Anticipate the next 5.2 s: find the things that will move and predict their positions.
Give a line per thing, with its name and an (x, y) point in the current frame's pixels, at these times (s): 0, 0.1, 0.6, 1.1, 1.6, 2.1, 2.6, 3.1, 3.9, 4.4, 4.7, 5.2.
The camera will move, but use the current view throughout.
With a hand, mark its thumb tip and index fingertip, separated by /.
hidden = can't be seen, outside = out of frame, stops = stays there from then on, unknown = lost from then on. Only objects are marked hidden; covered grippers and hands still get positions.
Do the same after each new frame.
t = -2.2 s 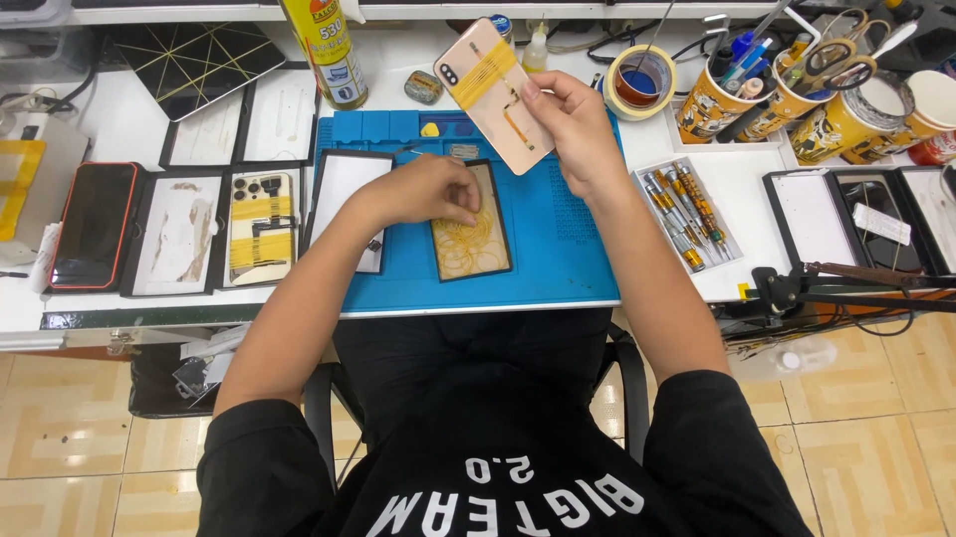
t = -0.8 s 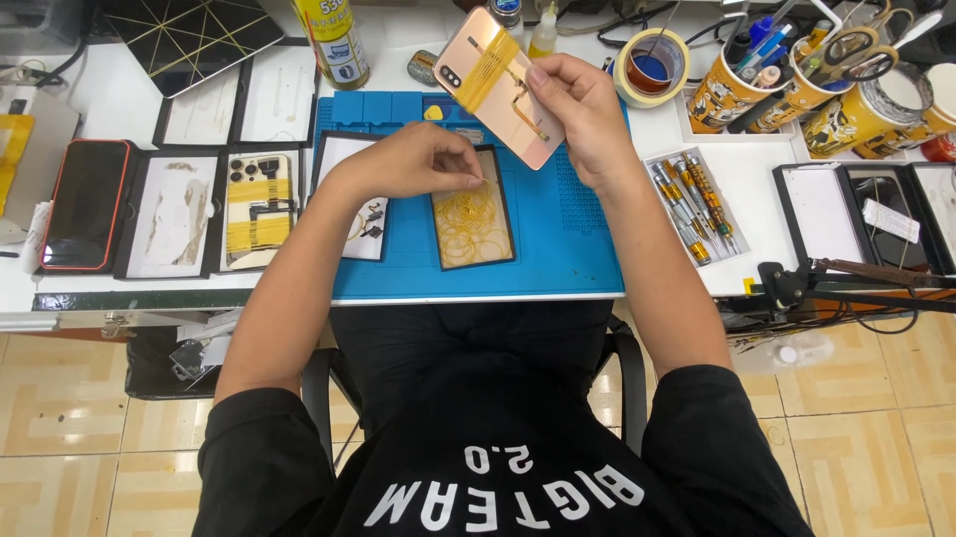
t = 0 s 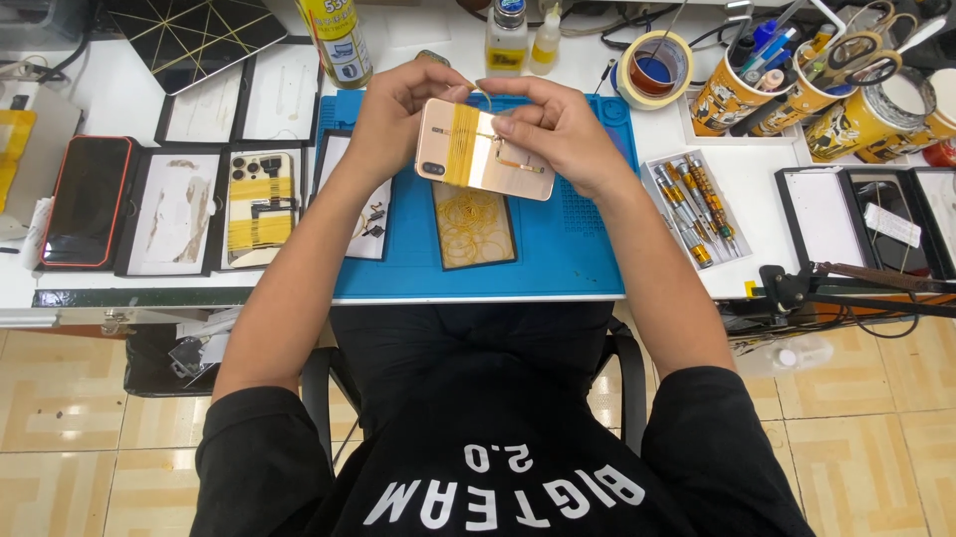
rose-gold phone wrapped in yellow bands: (485, 149) (485, 152) (495, 134) (552, 66) (490, 185) (519, 121) (510, 91) (508, 91) (516, 85) stops
yellow rubber band: (478, 97) (475, 97) (433, 88) (506, 102) (469, 139) hidden hidden hidden hidden hidden hidden hidden
left hand: (465, 92)/(467, 90) (463, 93)/(466, 90) (418, 52)/(419, 78) (489, 119)/(467, 154) (468, 92)/(492, 135) (491, 133)/(510, 103) (495, 124)/(467, 32) (491, 120)/(461, 31) (485, 109)/(461, 34) stops
right hand: (499, 124)/(483, 84) (497, 127)/(479, 94) (512, 109)/(498, 99) (586, 49)/(568, 36) (489, 151)/(481, 153) (534, 89)/(521, 85) (544, 70)/(532, 55) (543, 69)/(533, 56) (550, 65)/(552, 63) (550, 67)/(546, 57) stops

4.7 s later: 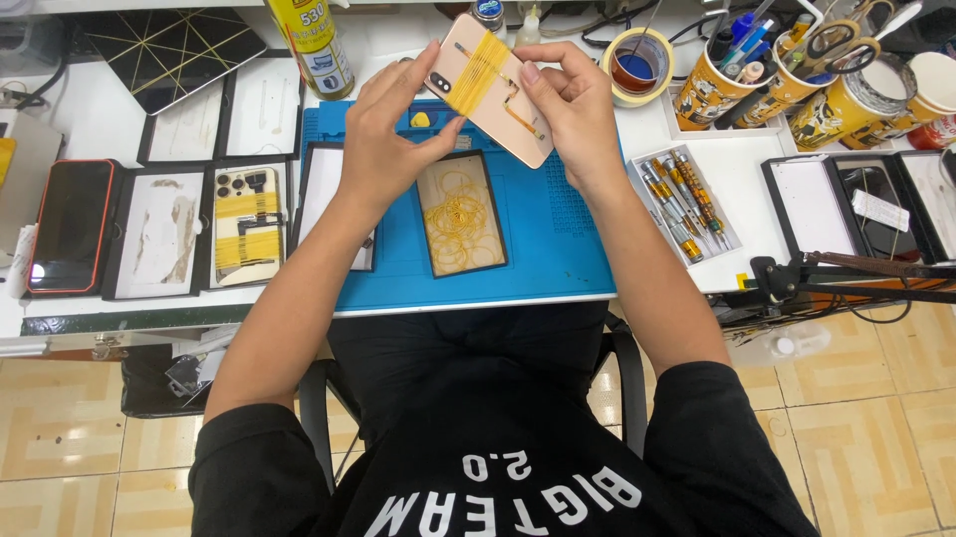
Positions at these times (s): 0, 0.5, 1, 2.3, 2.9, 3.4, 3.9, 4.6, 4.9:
rose-gold phone wrapped in yellow bands: (491, 91) (493, 91) (495, 89) (497, 68) (476, 98) (472, 108) (456, 156) (460, 160) (500, 78)
yellow rubber band: hidden hidden hidden hidden (460, 149) (453, 126) (446, 99) (439, 110) (457, 104)
left hand: (461, 113)/(435, 45) (460, 115)/(436, 45) (463, 114)/(430, 41) (466, 178)/(465, 176) (456, 137)/(456, 137) (454, 137)/(460, 126) (430, 88)/(433, 85) (413, 76)/(420, 97) (452, 110)/(443, 115)
right hand: (523, 72)/(516, 55) (523, 71)/(517, 55) (527, 66)/(521, 48) (529, 69)/(521, 53) (493, 104)/(498, 81) (491, 104)/(492, 86) (470, 148)/(464, 113) (474, 151)/(466, 129) (523, 75)/(526, 54)

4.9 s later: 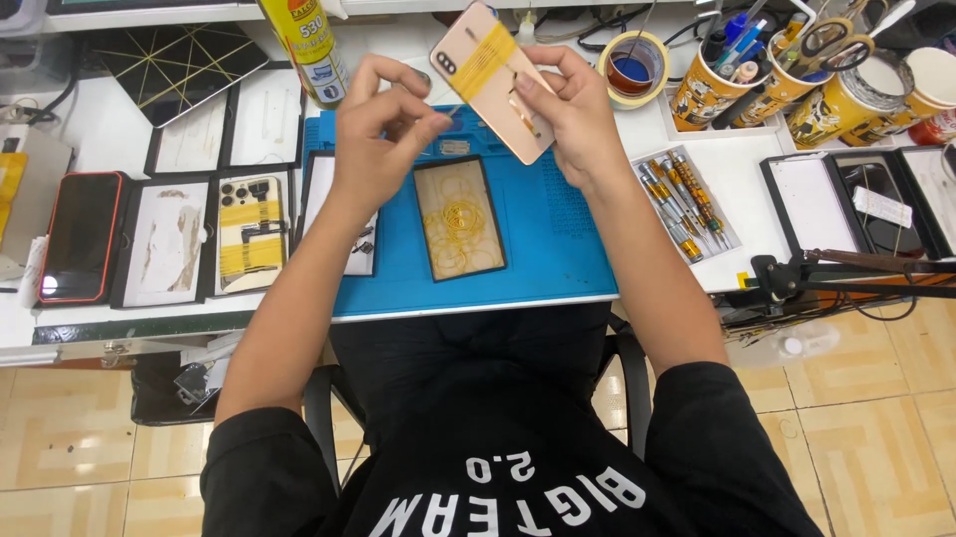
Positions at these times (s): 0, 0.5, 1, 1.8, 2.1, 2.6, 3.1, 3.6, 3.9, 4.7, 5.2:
rose-gold phone wrapped in yellow bands: (494, 84) (494, 79) (494, 87) (492, 190) (491, 128) (480, 105) (481, 98) (480, 94) (480, 95) (485, 92) (494, 88)
left hand: (447, 115)/(439, 120) (455, 121)/(455, 123) (429, 100)/(420, 159) (454, 151)/(483, 159) (468, 166)/(486, 113) (478, 152)/(446, 54) (458, 121)/(411, 39) (456, 123)/(407, 42) (456, 125)/(408, 47) (457, 116)/(393, 34) (474, 213)/(461, 194)
right hand: (516, 80)/(519, 59) (520, 76)/(520, 50) (520, 89)/(508, 64) (492, 174)/(479, 167) (499, 120)/(497, 102) (497, 99)/(499, 78) (501, 93)/(517, 75) (503, 91)/(516, 69) (502, 91)/(512, 68) (515, 76)/(518, 64) (518, 73)/(526, 63)

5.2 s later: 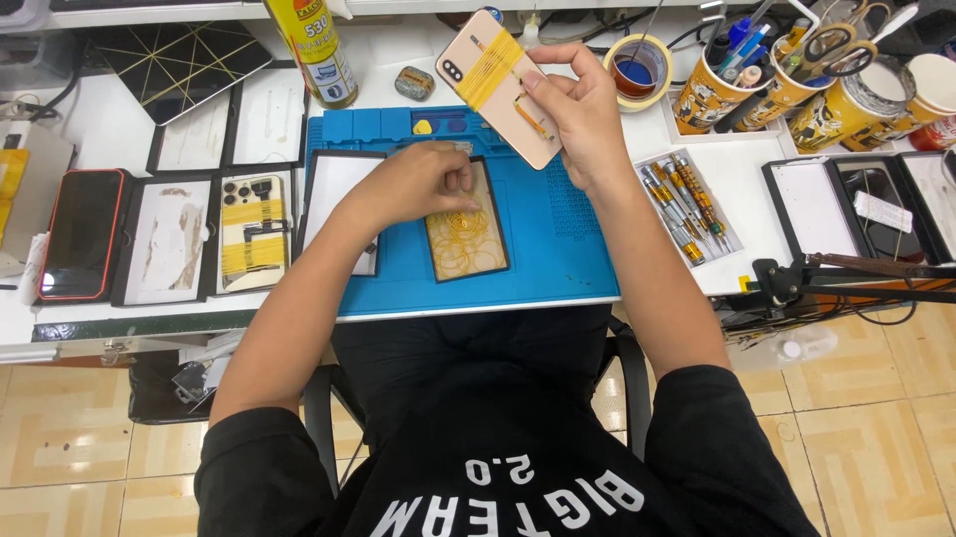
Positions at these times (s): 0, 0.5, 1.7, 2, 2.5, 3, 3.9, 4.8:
rose-gold phone wrapped in yellow bands: (500, 90) (496, 93) (494, 88) (472, 140) (468, 181) (472, 168) (505, 87) (504, 177)
yellow rubber band: hidden hidden hidden hidden (454, 123) (449, 121) (477, 118) hidden
left hand: (477, 214)/(464, 195) (468, 217)/(463, 204) (468, 168)/(474, 141) (448, 124)/(454, 103) (444, 114)/(445, 109) (430, 106)/(424, 86) (464, 127)/(468, 109) (469, 147)/(486, 137)
right hand: (524, 75)/(532, 65) (513, 84)/(529, 66) (531, 73)/(521, 71) (491, 119)/(481, 85) (473, 156)/(456, 145) (478, 143)/(471, 138) (537, 72)/(522, 63) (509, 143)/(501, 141)

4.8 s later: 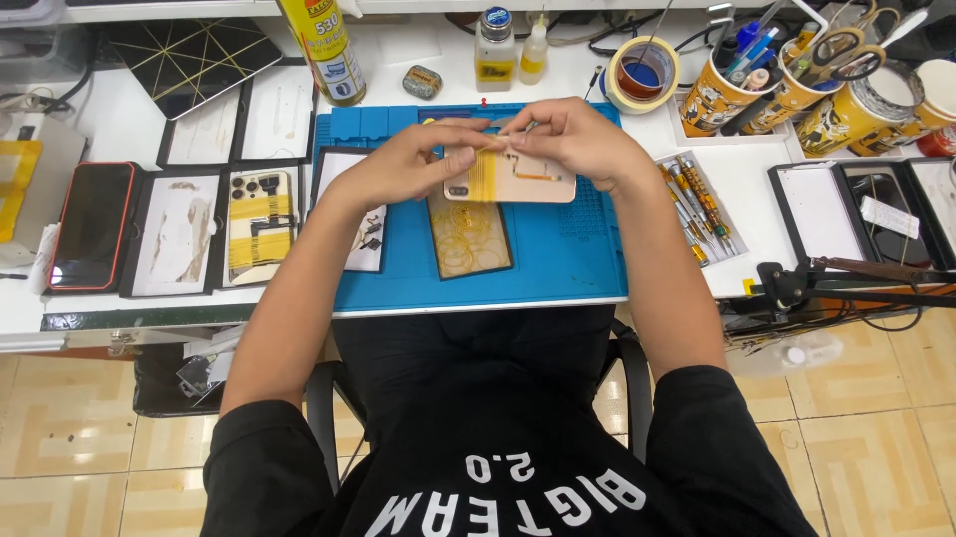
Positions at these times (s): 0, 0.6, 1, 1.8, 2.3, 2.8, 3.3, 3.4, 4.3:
rose-gold phone wrapped in yellow bands: (508, 175) (498, 89) (501, 85) (498, 89) (497, 92) (498, 92) stops
left hand: (474, 144)/(491, 134) (495, 146)/(460, 48) (494, 145)/(461, 49) (489, 142)/(463, 56) (475, 124)/(443, 44) (470, 121)/(440, 48) (468, 121)/(442, 50) (470, 121)/(443, 49) (470, 138)/(437, 97)
right hand: (513, 141)/(506, 139) (532, 74)/(523, 62) (536, 72)/(529, 61) (530, 75)/(521, 64) (529, 76)/(535, 67) (530, 73)/(533, 71) (531, 74)/(530, 66) (532, 74)/(531, 66) (541, 62)/(532, 57)

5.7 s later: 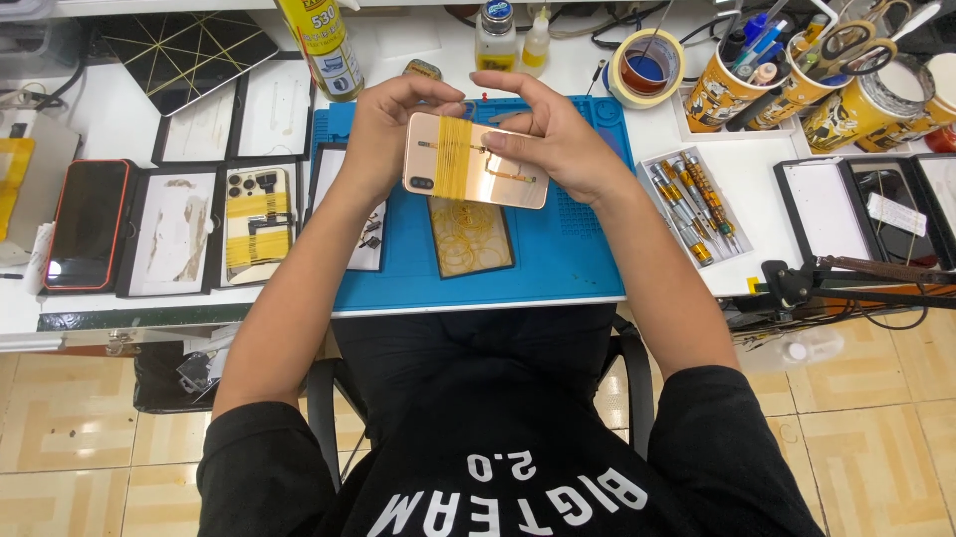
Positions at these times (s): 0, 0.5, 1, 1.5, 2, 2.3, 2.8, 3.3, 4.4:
rose-gold phone wrapped in yellow bands: (475, 161) (476, 166) (515, 81) (522, 73) (514, 76) (515, 77) (473, 190) (498, 174) (499, 86)
yellow rubber band: (468, 109) (462, 112) (482, 114) (484, 108) (483, 111) (485, 113) (467, 138) hidden hidden
left hand: (458, 106)/(458, 99) (453, 105)/(450, 93) (473, 132)/(465, 114) (472, 119)/(463, 102) (473, 124)/(468, 99) (475, 125)/(480, 116) (444, 97)/(459, 138) (458, 145)/(493, 145) (474, 127)/(477, 128)
right hand: (487, 138)/(475, 80) (486, 145)/(475, 132) (547, 68)/(539, 62) (559, 58)/(550, 47) (550, 65)/(544, 49) (549, 68)/(542, 49) (477, 162)/(469, 159) (498, 145)/(494, 145) (534, 70)/(529, 60)

